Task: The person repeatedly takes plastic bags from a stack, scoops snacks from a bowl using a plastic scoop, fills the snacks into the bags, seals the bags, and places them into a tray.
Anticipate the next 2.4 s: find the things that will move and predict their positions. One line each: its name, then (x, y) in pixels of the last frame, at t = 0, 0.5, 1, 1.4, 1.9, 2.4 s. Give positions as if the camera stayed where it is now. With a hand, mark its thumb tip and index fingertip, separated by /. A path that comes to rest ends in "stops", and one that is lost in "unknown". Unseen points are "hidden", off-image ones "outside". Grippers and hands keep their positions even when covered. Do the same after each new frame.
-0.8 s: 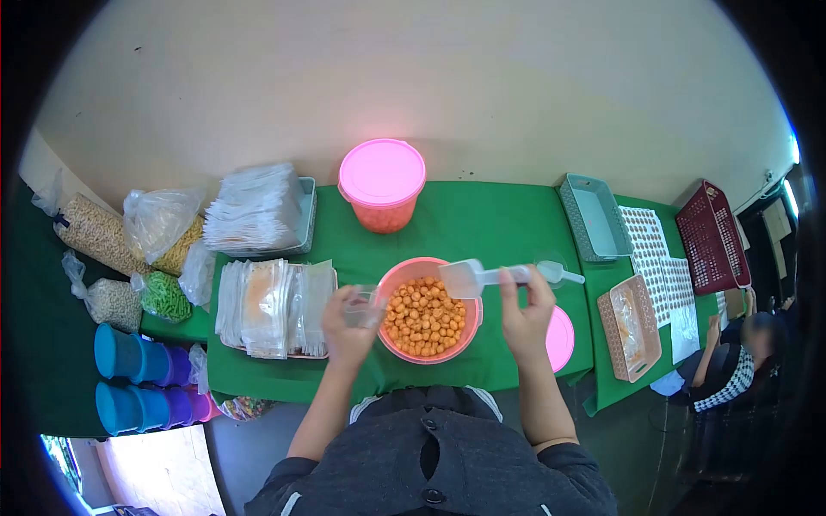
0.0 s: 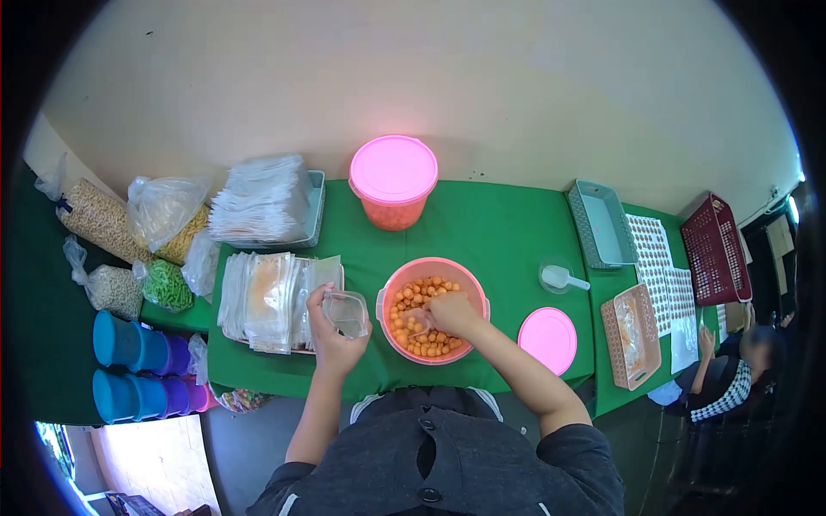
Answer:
large translucent plastic scoop: (419, 319) (425, 313) (460, 309) (462, 321) (425, 317) (414, 321)
small clear plastic cup: (345, 315) (348, 312) (401, 329) (426, 332) (354, 310) (358, 312)
left hand: (364, 318)/(328, 285) (365, 318)/(334, 282) (407, 335)/(402, 298) (434, 347)/(426, 306) (372, 321)/(345, 288) (376, 321)/(349, 287)
right hand: (426, 313)/(433, 315) (439, 310)/(441, 309) (480, 301)/(484, 299) (472, 328)/(489, 324) (430, 317)/(437, 312) (424, 318)/(430, 313)

